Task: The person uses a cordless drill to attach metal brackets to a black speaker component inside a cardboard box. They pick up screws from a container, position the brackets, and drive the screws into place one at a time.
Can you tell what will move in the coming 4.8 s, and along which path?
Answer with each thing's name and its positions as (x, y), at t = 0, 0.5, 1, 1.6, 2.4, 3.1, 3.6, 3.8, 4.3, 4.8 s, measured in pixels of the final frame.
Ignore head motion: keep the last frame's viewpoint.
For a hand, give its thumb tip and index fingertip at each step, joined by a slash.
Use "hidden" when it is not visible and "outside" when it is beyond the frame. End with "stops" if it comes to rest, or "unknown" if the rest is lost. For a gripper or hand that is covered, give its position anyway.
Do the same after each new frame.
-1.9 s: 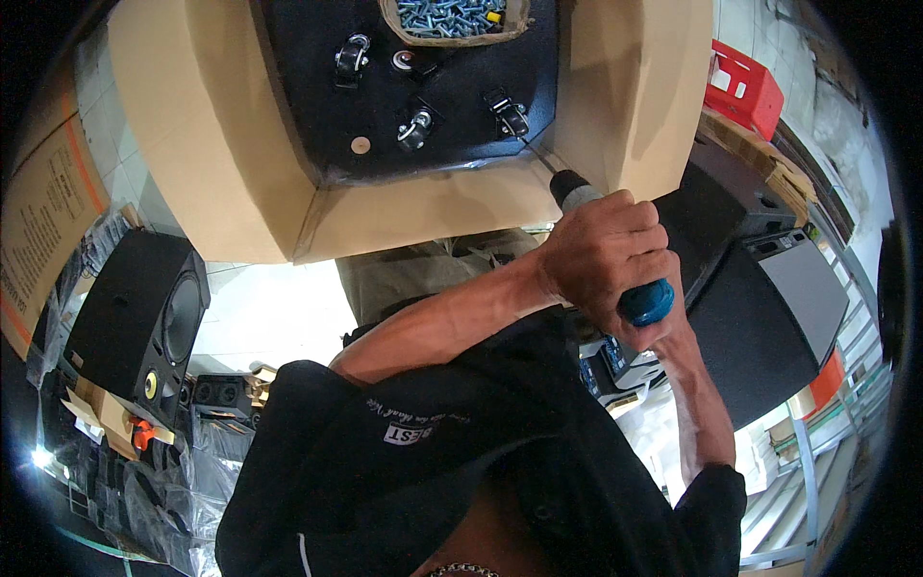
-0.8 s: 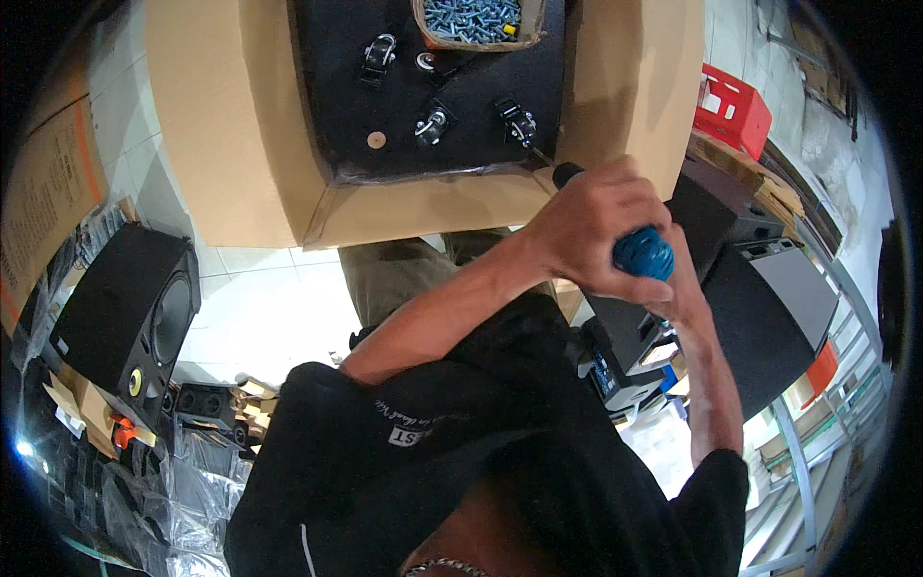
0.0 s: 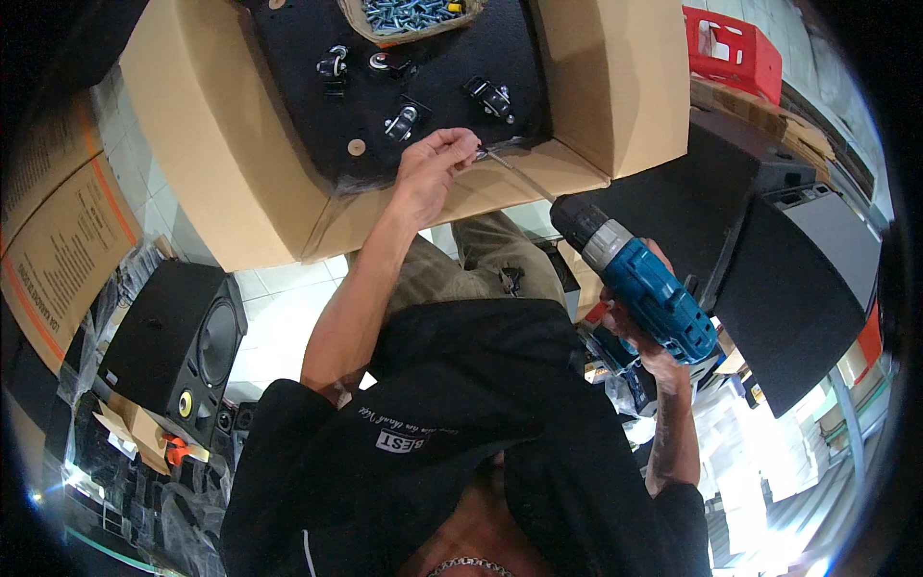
blue cordless drill: (637, 278) (659, 258) (599, 261) (584, 236) (581, 217) (565, 203) (564, 191) (557, 197) (593, 193) (603, 227)
silver screw: (480, 149) (485, 146) (490, 123) (495, 125) (484, 116) (484, 116) (484, 116) (484, 116) hidden hidden
left hand: (470, 137)/(472, 134) (485, 143)/(485, 138) (489, 118)/(502, 128) (492, 123)/(506, 127) (494, 130)/(506, 141) (643, 302)/(632, 231) (645, 287)/(632, 224) (634, 256)/(611, 206) (666, 258)/(644, 192) (428, 128)/(391, 103)
right hand: (603, 325)/(637, 241) (627, 304)/(650, 227) (576, 288)/(606, 215) (561, 267)/(585, 186) (558, 251)/(577, 165) (573, 250)/(580, 173) (576, 246)/(577, 169) (584, 229)/(560, 147) (594, 251)/(598, 205) (572, 264)/(604, 184)

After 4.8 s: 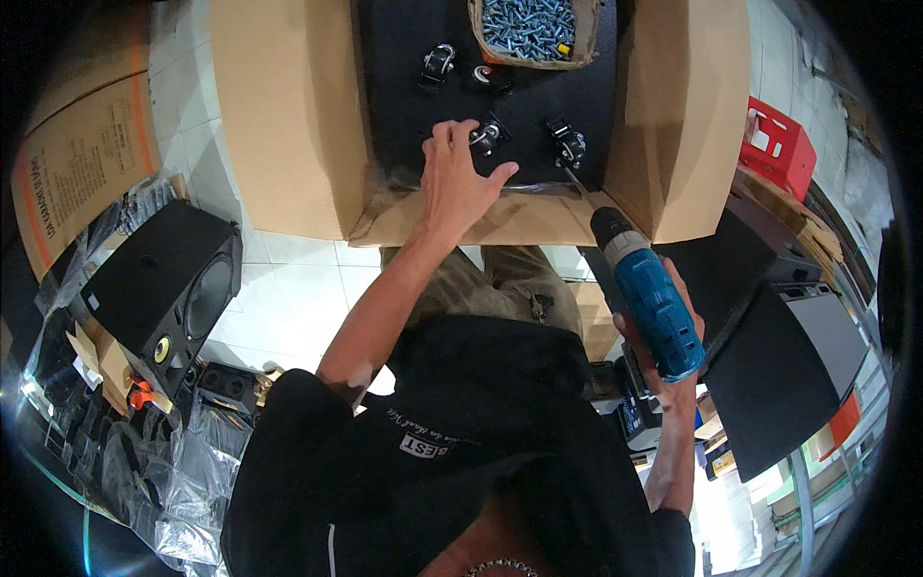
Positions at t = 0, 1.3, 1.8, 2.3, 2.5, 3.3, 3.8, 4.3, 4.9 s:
blue cordless drill: (648, 294) (618, 290) (616, 286) (612, 284) (608, 281) (605, 274) (603, 275) (604, 274) (595, 288)
caster wheel with black bracket: (487, 136) (431, 136) (419, 146) (426, 149) (426, 148) (425, 148) (425, 147) (420, 145) (430, 146)
left hand: (506, 158)/(479, 123) (425, 147)/(423, 115) (423, 156)/(427, 129) (424, 159)/(433, 134) (422, 156)/(434, 132) (426, 159)/(430, 130) (425, 158)/(430, 130) (425, 167)/(405, 108) (522, 15)/outside
right hand: (616, 320)/(656, 257) (580, 317)/(620, 268) (577, 310)/(621, 262) (572, 309)/(616, 260) (568, 309)/(612, 261) (567, 300)/(605, 254) (563, 301)/(603, 254) (563, 302)/(605, 255) (559, 314)/(599, 264)

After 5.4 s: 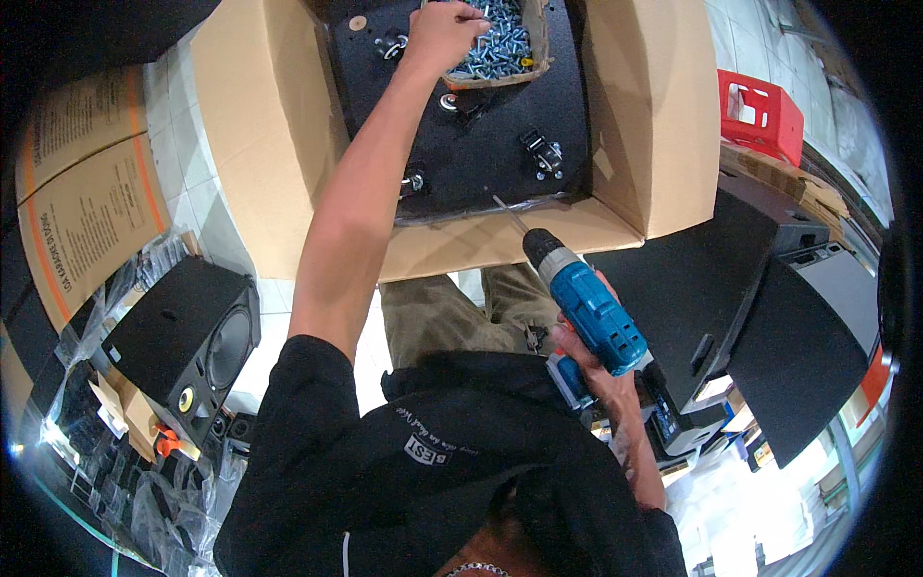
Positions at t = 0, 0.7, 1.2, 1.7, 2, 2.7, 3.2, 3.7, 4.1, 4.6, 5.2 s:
blue cordless drill: (584, 303) (586, 299) (590, 295) (590, 291) (589, 291) (598, 293) (630, 338) (603, 347) (581, 346) (507, 347) (489, 321)
handful of silver screws: hidden (471, 37) (486, 39) (460, 25) (465, 27) (437, 113) (414, 197) (413, 235) (418, 236) (435, 228) (443, 221)
silver screw: hidden hidden hidden hidden hidden hidden (409, 166) (405, 207) (407, 209) (429, 201) (433, 196)
left hand: (483, 25)/(475, 18) (475, 5)/(491, 21) (495, 44)/(483, 37) (455, 5)/(481, 21) (458, 3)/(481, 19) (491, 30)/(478, 27) (407, 159)/(431, 155) (399, 198)/(419, 197) (404, 203)/(420, 203) (430, 200)/(447, 199) (435, 196)/(448, 192)
right hand: (552, 332)/(591, 276) (557, 327)/(594, 268) (560, 323)/(596, 267) (561, 318)/(596, 263) (559, 318)/(595, 264) (564, 324)/(604, 266) (574, 371)/(603, 327) (557, 388)/(588, 311) (543, 380)/(571, 308) (521, 369)/(510, 296) (494, 356)/(492, 268)

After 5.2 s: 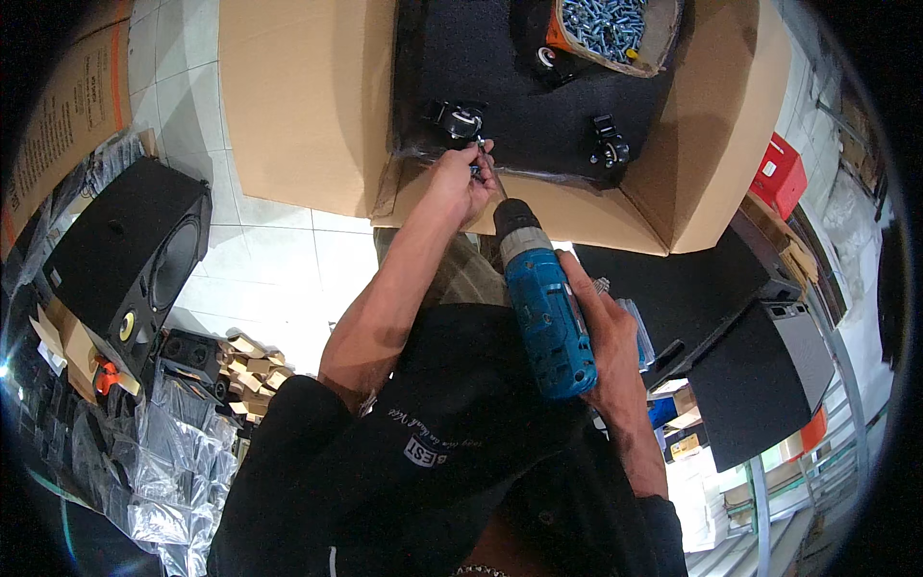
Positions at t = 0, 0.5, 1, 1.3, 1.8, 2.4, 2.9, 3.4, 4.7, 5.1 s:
blue cordless drill: (544, 303) (537, 292) (536, 283) (539, 279) (620, 309) (643, 336) (635, 302) (627, 282) (595, 253) (592, 245)
handful of silver screws: (475, 170) (478, 172) (455, 183) (443, 191) (439, 180) (446, 162) hidden hidden hidden hidden
silver screw: hidden hidden hidden hidden hidden (465, 140) (488, 121) (507, 107) (496, 114) (495, 110)
left hand: (472, 141)/(489, 142) (476, 141)/(491, 143) (457, 157)/(472, 156) (450, 157)/(463, 151) (449, 143)/(463, 141) (452, 121)/(470, 130) (510, 92)/(498, 98) (525, 103)/(515, 99) (500, 106)/(495, 110) (488, 97)/(488, 98)
right hand: (539, 337)/(562, 251) (533, 320)/(557, 233) (528, 318)/(548, 229) (525, 313)/(549, 226) (576, 341)/(629, 260) (604, 378)/(645, 296) (587, 329)/(652, 247) (579, 310)/(642, 226) (555, 286)/(597, 198) (550, 279)/(589, 186)

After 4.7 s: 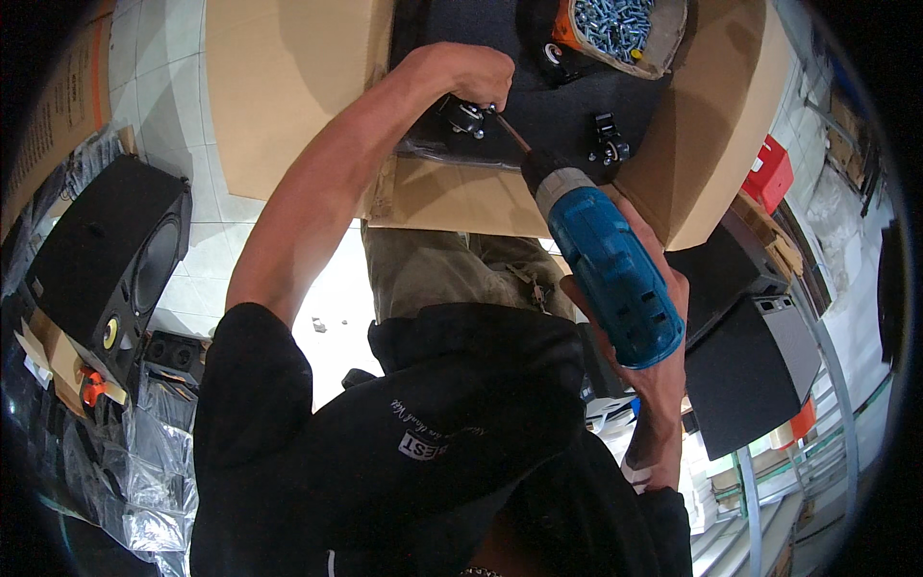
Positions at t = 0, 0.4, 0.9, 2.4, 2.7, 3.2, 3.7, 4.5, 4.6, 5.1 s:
blue cordless drill: (603, 257) (602, 250) (599, 248) (590, 234) (589, 229) (675, 270) (687, 295) (646, 273) (631, 262) (573, 244)
left hand: (497, 101)/(490, 105) (485, 92)/(483, 93) (488, 92)/(485, 92) (450, 114)/(458, 96) (436, 110)/(442, 93) (456, 85)/(466, 84) (459, 74)/(481, 81) (467, 75)/(472, 81) (468, 81)/(470, 88) (464, 71)/(468, 93)
right hand: (563, 290)/(605, 202) (560, 284)/(599, 190) (562, 282)/(602, 194) (556, 268)/(587, 176) (555, 263)/(589, 172) (622, 319)/(670, 251) (640, 337)/(658, 290) (597, 316)/(651, 217) (585, 308)/(632, 206) (545, 281)/(575, 173)

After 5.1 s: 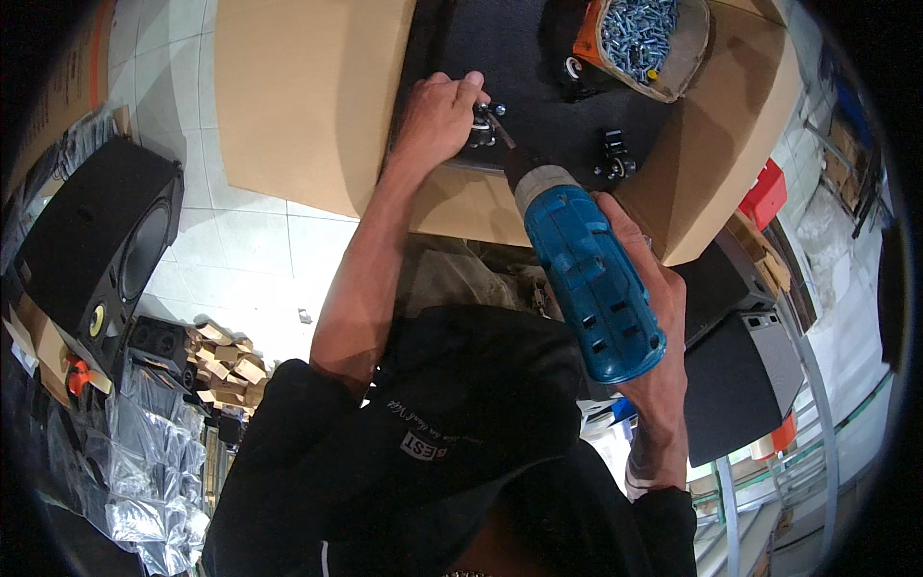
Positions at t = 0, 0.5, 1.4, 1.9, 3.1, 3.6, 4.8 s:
blue cordless drill: (584, 264) (576, 257) (563, 229) (558, 223) (578, 260) (579, 241) (578, 218)
left hand: (479, 76)/(479, 97) (478, 78)/(482, 96) (659, 334)/(657, 291) (653, 325)/(651, 288) (654, 361)/(649, 328) (674, 347)/(665, 305) (654, 308)/(648, 272)
right hand: (554, 298)/(591, 195) (552, 291)/(575, 190) (569, 291)/(581, 172) (573, 277)/(571, 168) (598, 296)/(598, 208) (599, 289)/(600, 188) (590, 273)/(584, 167)

